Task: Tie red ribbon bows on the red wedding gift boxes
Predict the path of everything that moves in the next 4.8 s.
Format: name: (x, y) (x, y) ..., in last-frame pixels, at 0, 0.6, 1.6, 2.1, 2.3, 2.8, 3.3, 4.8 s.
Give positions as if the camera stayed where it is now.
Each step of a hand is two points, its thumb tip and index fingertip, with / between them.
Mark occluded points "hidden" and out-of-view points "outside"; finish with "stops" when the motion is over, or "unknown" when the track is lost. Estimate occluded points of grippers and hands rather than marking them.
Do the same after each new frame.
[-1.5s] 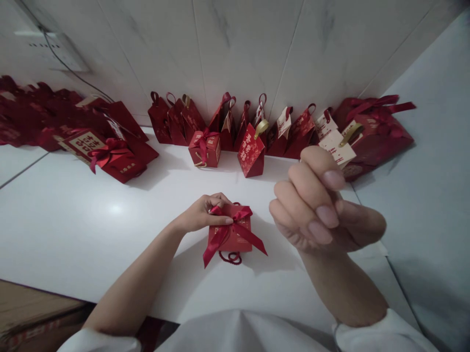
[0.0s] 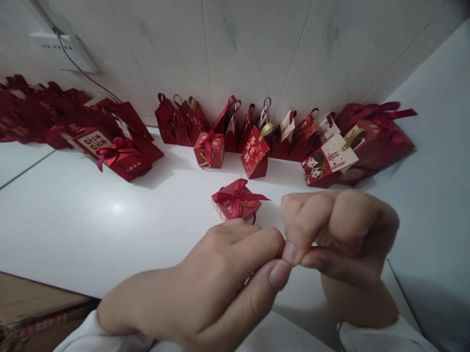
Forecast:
red gift box with ribbon bow and cord handles: (237, 203) (237, 203) (237, 203) (237, 203) (237, 203) (237, 203) (237, 203) (241, 188)
left hand: (292, 277)/(282, 301) (287, 268)/(276, 289) (285, 266)/(277, 293) (260, 222)/(248, 247) (257, 220)/(247, 244) (258, 223)/(247, 247) (255, 197)/(247, 198) (225, 189)/(228, 174)
right hand: (302, 257)/(350, 269) (283, 261)/(341, 266) (280, 250)/(336, 268) (275, 255)/(299, 252) (274, 265)/(290, 245) (271, 262)/(287, 250) (285, 211)/(273, 220) (270, 196)/(259, 185)

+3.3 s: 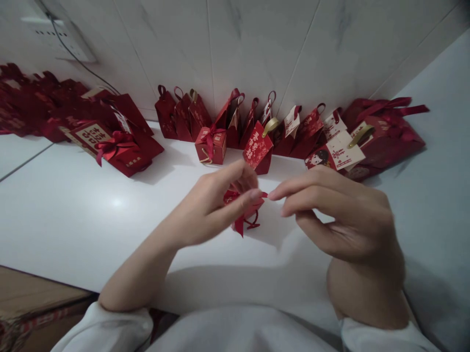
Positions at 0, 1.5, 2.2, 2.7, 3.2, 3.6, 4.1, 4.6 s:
red gift box with ribbon bow and cord handles: (239, 201) (242, 183) (256, 188) (250, 189) (249, 193) (246, 191) (250, 197) (250, 196)
left hand: (262, 195)/(252, 195) (226, 185)/(229, 170) unknown
right hand: (293, 209)/(281, 219) (272, 194)/(261, 183) (272, 197)/(265, 186) (272, 190)/(257, 185) (256, 205)/(258, 183) (257, 205)/(258, 183) (268, 200)/(254, 190) (268, 200)/(258, 187)

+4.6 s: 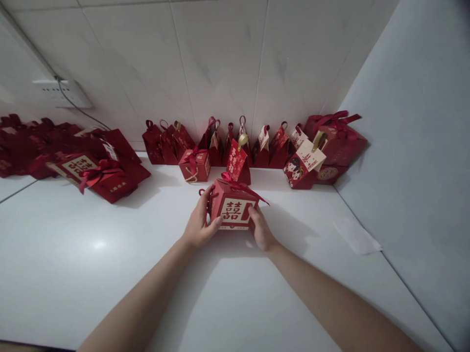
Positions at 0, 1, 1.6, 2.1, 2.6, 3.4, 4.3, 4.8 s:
red gift box with ribbon bow and cord handles: (233, 205) (223, 196) (226, 200) (232, 207) (235, 208) (238, 208) stops
left hand: (222, 217)/(213, 186) (208, 197)/(221, 199) (207, 204)/(220, 196) (222, 221)/(213, 185) (224, 221)/(216, 186) (229, 222)/(220, 186) (229, 222)/(219, 187) (231, 226)/(219, 186)
right hand: (249, 206)/(240, 196) (241, 215)/(245, 189) (245, 222)/(247, 188) (249, 210)/(237, 201) (250, 209)/(236, 203) (253, 209)/(241, 200) (251, 209)/(240, 200) (255, 207)/(239, 202)

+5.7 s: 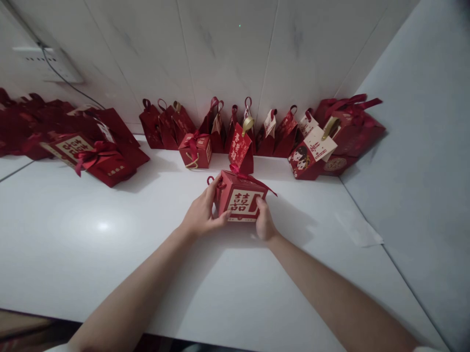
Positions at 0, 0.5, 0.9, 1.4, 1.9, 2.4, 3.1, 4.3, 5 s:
red gift box with ribbon bow and cord handles: (241, 197) (240, 196) (225, 183) (225, 183) (231, 183) (231, 183) (242, 183) (232, 189) (227, 179)
left hand: (231, 213)/(221, 175) (230, 210)/(220, 175) (205, 184)/(223, 181) (201, 183)/(221, 179) (208, 186)/(223, 178) (213, 193)/(222, 178) (215, 211)/(196, 169) (205, 184)/(237, 207) (214, 195)/(216, 175)
right hand: (256, 196)/(244, 190) (255, 197)/(247, 186) (243, 203)/(248, 179) (239, 208)/(248, 179) (249, 198)/(247, 179) (246, 198)/(247, 176) (266, 189)/(239, 195) (239, 204)/(250, 181) (252, 197)/(244, 182)

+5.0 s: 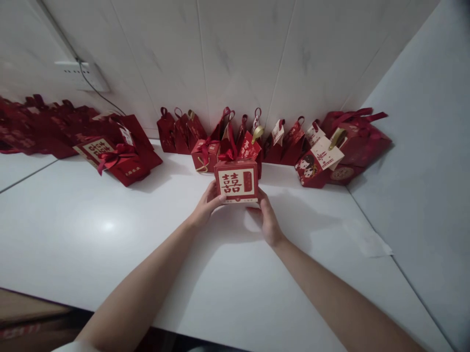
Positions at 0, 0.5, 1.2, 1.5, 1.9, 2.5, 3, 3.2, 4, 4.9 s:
red gift box with ribbon bow and cord handles: (237, 182) (240, 180) (236, 188) (241, 188) (231, 190) (224, 180) (229, 185) (227, 185) (233, 186) (231, 188)
left hand: (226, 196)/(227, 178) (225, 189)/(224, 177) (218, 191)/(236, 189) (223, 190)/(231, 184) (221, 186)/(231, 183) (213, 183)/(241, 187) (225, 192)/(247, 193) (226, 193)/(247, 195) (226, 193)/(250, 198) (225, 192)/(241, 201)
right hand: (261, 199)/(253, 185) (250, 204)/(262, 184) (255, 209)/(256, 184) (246, 210)/(266, 182) (241, 220)/(253, 189) (242, 221)/(257, 190) (238, 219)/(251, 187) (237, 220)/(249, 187) (245, 215)/(255, 188) (243, 218)/(253, 189)

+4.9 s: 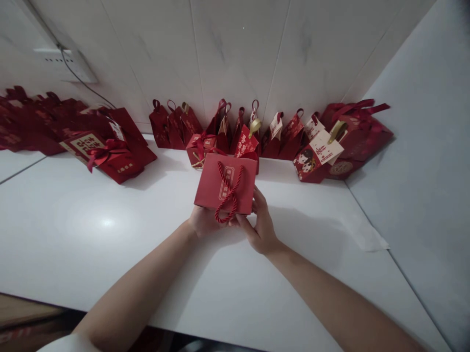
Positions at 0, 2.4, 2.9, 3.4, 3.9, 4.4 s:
red gift box with ribbon bow and cord handles: (227, 185) (245, 192) (208, 173) (235, 192) (235, 192) (243, 186)
left hand: (221, 190)/(237, 198) (237, 220)/(224, 181) (184, 180)/(213, 174) (218, 192)/(223, 184) (218, 190)/(223, 187) unknown
right hand: (239, 216)/(249, 186) (263, 190)/(252, 185) (254, 195)/(244, 189) (258, 200)/(249, 180) (251, 198)/(247, 182) (263, 185)/(251, 185)

